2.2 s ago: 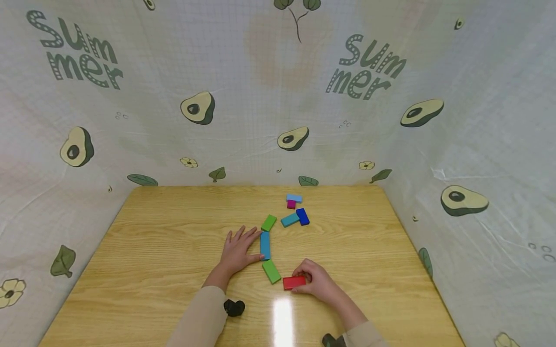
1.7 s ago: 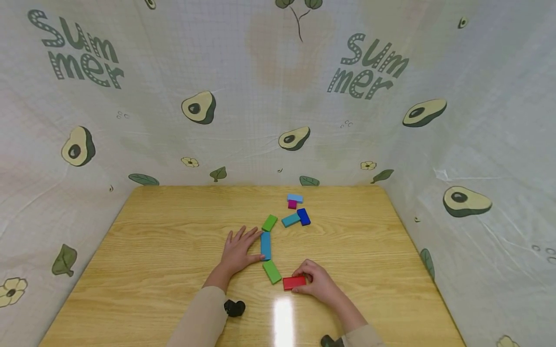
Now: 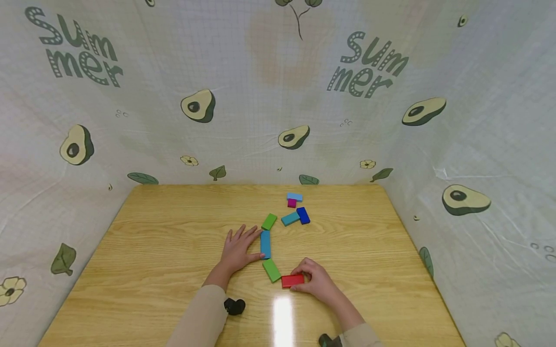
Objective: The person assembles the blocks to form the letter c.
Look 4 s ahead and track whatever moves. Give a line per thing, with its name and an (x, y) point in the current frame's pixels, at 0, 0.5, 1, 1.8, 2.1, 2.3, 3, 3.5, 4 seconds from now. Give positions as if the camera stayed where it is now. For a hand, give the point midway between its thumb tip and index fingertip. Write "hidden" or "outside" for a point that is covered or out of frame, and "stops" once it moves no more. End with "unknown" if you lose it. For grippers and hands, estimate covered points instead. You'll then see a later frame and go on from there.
dark blue rectangular block: (303, 215) (303, 215) (303, 215) (303, 215) (303, 215) (300, 207) (300, 201) (295, 196) (295, 196)
right hand: (291, 287) (291, 288) (291, 286) (291, 235) (290, 227) (289, 225) (288, 222) (287, 217) (283, 214)

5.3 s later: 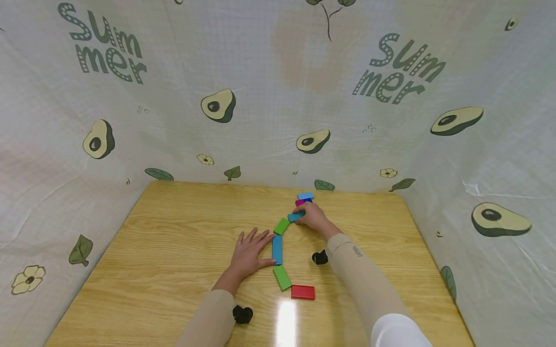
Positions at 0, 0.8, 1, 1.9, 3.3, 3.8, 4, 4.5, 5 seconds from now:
dark blue rectangular block: (309, 200) (311, 206) (311, 205) (311, 204) (317, 216) stops
right hand: (295, 219) (304, 213) (308, 211) (310, 212) (322, 222) stops

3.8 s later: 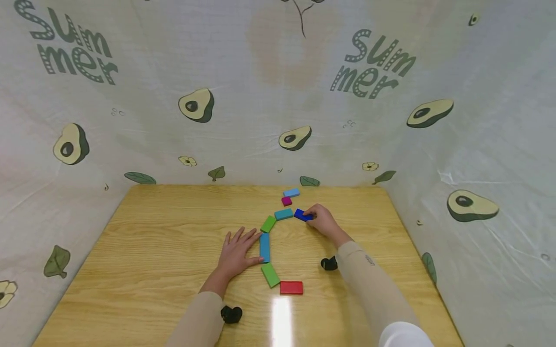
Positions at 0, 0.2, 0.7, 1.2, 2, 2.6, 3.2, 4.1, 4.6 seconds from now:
pale blue rectangular block: (291, 193) (291, 193) (291, 193) (291, 193) (291, 193) (291, 193) (290, 194) (303, 201) (309, 204)
right hand: (306, 221) (306, 221) (306, 221) (305, 221) (299, 205) (292, 201) (289, 200) (305, 203) (311, 208)

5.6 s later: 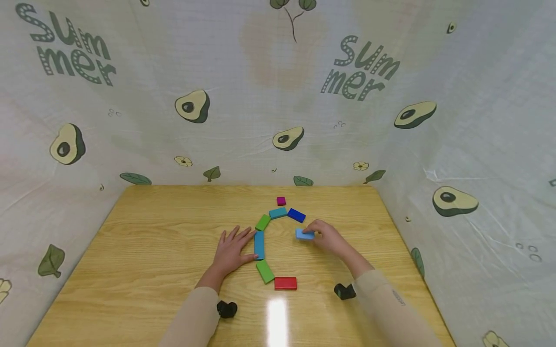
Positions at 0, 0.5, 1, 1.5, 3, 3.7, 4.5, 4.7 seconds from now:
pale blue rectangular block: (305, 234) (306, 253) (308, 268) (307, 275) stops
right hand: (309, 239) (310, 258) (312, 273) (311, 279) (312, 277) stops

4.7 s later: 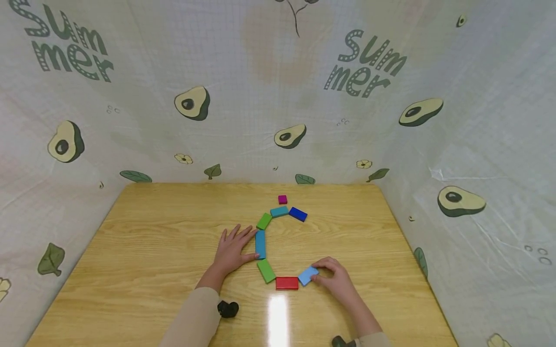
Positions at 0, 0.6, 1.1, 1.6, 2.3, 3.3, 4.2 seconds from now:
right hand: (313, 275) (308, 247) (294, 222) (286, 208) (281, 201) (281, 201) (288, 209)

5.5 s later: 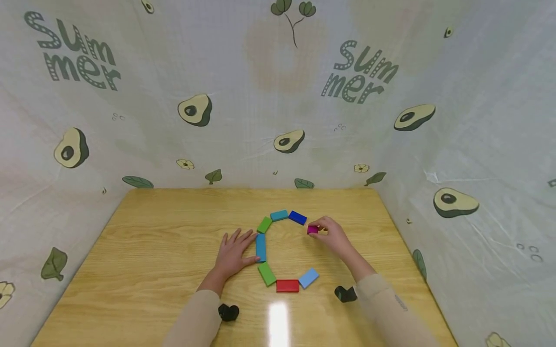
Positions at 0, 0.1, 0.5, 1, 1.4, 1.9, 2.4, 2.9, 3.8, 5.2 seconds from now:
small magenta square block: (313, 230) (314, 233) (316, 243) (320, 254) (322, 260) (322, 262) (322, 261) (320, 262) stops
right hand: (312, 232) (313, 235) (316, 246) (318, 259) (320, 264) (320, 265) (322, 264) (323, 264) (320, 265) (317, 256)

